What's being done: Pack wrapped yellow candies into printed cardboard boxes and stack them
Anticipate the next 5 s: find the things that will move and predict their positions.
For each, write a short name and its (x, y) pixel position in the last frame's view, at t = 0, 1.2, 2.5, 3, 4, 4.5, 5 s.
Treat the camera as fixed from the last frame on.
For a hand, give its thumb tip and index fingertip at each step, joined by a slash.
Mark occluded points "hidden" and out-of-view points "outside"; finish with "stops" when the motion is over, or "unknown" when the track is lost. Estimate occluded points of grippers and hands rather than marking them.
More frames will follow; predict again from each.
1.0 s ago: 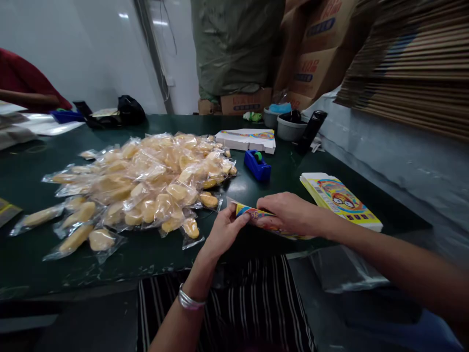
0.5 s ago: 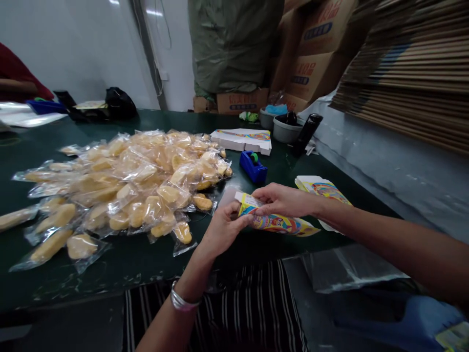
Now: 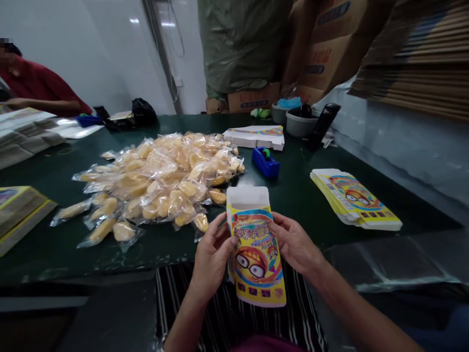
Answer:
yellow printed candy box: (256, 252) (263, 350) outside outside hidden hidden hidden
left hand: (239, 235)/(230, 214) (230, 294)/(234, 296) (248, 294)/(254, 299) (243, 308)/(243, 303) unknown
right hand: (266, 224)/(259, 217) (276, 292)/(268, 289) (284, 293)/(280, 298) (287, 301)/(280, 296) (272, 150)/(271, 155) (270, 163)/(270, 164) (274, 161)/(273, 165)

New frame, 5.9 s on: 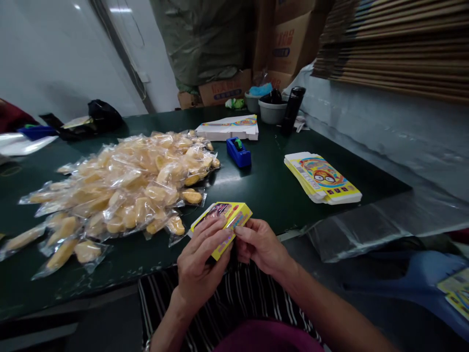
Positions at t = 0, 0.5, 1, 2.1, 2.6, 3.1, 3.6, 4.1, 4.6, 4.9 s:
yellow printed candy box: (222, 224) (210, 226) (248, 222) (257, 216) (260, 214) (260, 213) (259, 212) (257, 209) stops
wrapped yellow candy: (176, 226) (176, 226) (176, 226) (219, 214) (228, 209) (228, 208) (227, 215) hidden hidden hidden
wrapped yellow candy: hidden hidden hidden (183, 211) (183, 211) (183, 211) (183, 211) (182, 213) (206, 207) (225, 206)
left hand: (225, 243)/(232, 231) (199, 230)/(184, 214) (201, 233)/(200, 231) (212, 229)/(222, 236) (219, 220)/(232, 222) (216, 207)/(214, 205) (223, 229)/(235, 223) (189, 219)/(189, 205) (195, 205)/(199, 205) (214, 206)/(221, 207)
right hand: (235, 227)/(240, 238) (244, 236)/(252, 238) (261, 229)/(250, 205) (273, 230)/(254, 206) (272, 230)/(257, 204) (272, 230)/(258, 204) (271, 229)/(258, 203) (268, 222)/(256, 202) stops

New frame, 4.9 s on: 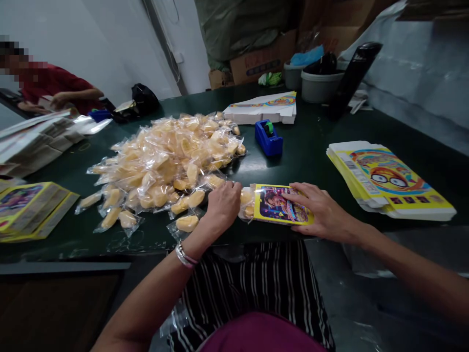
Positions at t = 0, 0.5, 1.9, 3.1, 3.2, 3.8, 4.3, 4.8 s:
yellow printed candy box: (282, 204) (285, 205) (274, 208) (255, 326) (255, 328) (253, 329) (251, 324) (252, 328)
left hand: (234, 194)/(242, 197) (235, 205)/(244, 198) (258, 204)/(266, 200) (229, 287)/(230, 285) (230, 285)/(230, 284) (240, 296)/(236, 298) (236, 283)/(238, 289) (233, 305)/(243, 299)
right hand: (295, 222)/(282, 194) (294, 223)/(282, 194) (288, 224)/(277, 199) (269, 280)/(266, 282) (269, 279)/(267, 280) (270, 300)/(277, 303) (271, 285)/(268, 287) (270, 300)/(265, 300)

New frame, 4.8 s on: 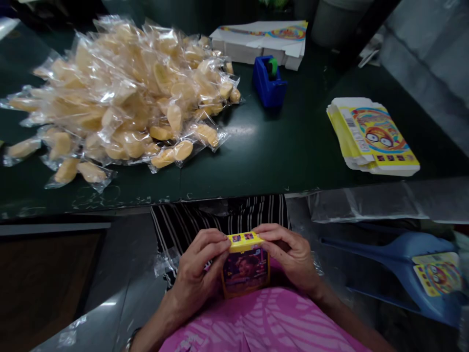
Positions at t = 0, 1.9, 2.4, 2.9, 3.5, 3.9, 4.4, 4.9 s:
yellow printed candy box: (245, 262) hidden hidden (234, 212) (250, 178) (255, 180) (262, 186) (221, 202)
strip of clear tape: hidden hidden (276, 93) (283, 95) (269, 180) (265, 187) (267, 186) hidden
right hand: (260, 241)/(257, 241) (279, 71)/(279, 78) (275, 89)/(273, 93) (283, 83)/(282, 94) (280, 188)/(279, 203) (278, 194)/(280, 209) (264, 187)/(264, 190) (247, 205)/(243, 189)

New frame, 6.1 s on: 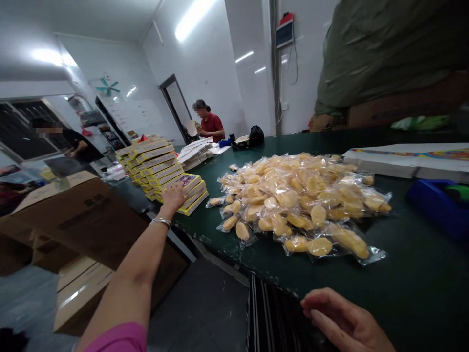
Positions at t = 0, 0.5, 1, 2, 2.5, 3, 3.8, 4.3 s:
yellow printed candy box: hidden hidden hidden outside outside (462, 347) outside outside

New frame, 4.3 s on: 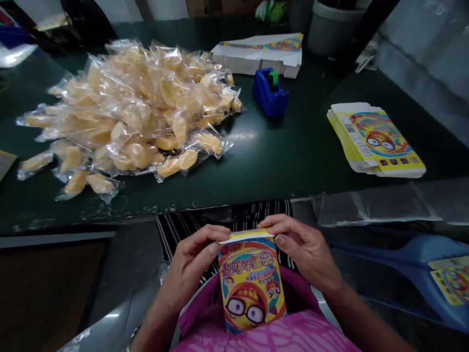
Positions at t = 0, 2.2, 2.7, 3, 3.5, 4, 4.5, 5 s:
strip of clear tape: hidden hidden (273, 91) (273, 98) (318, 105) (275, 164) (273, 168) hidden
right hand: (269, 236)/(267, 240) (271, 72)/(271, 86) (274, 89)/(274, 93) (271, 93)/(271, 97) (312, 105)/(313, 123) (294, 174)/(280, 194) (286, 179)/(246, 166) (357, 176)/(359, 160)

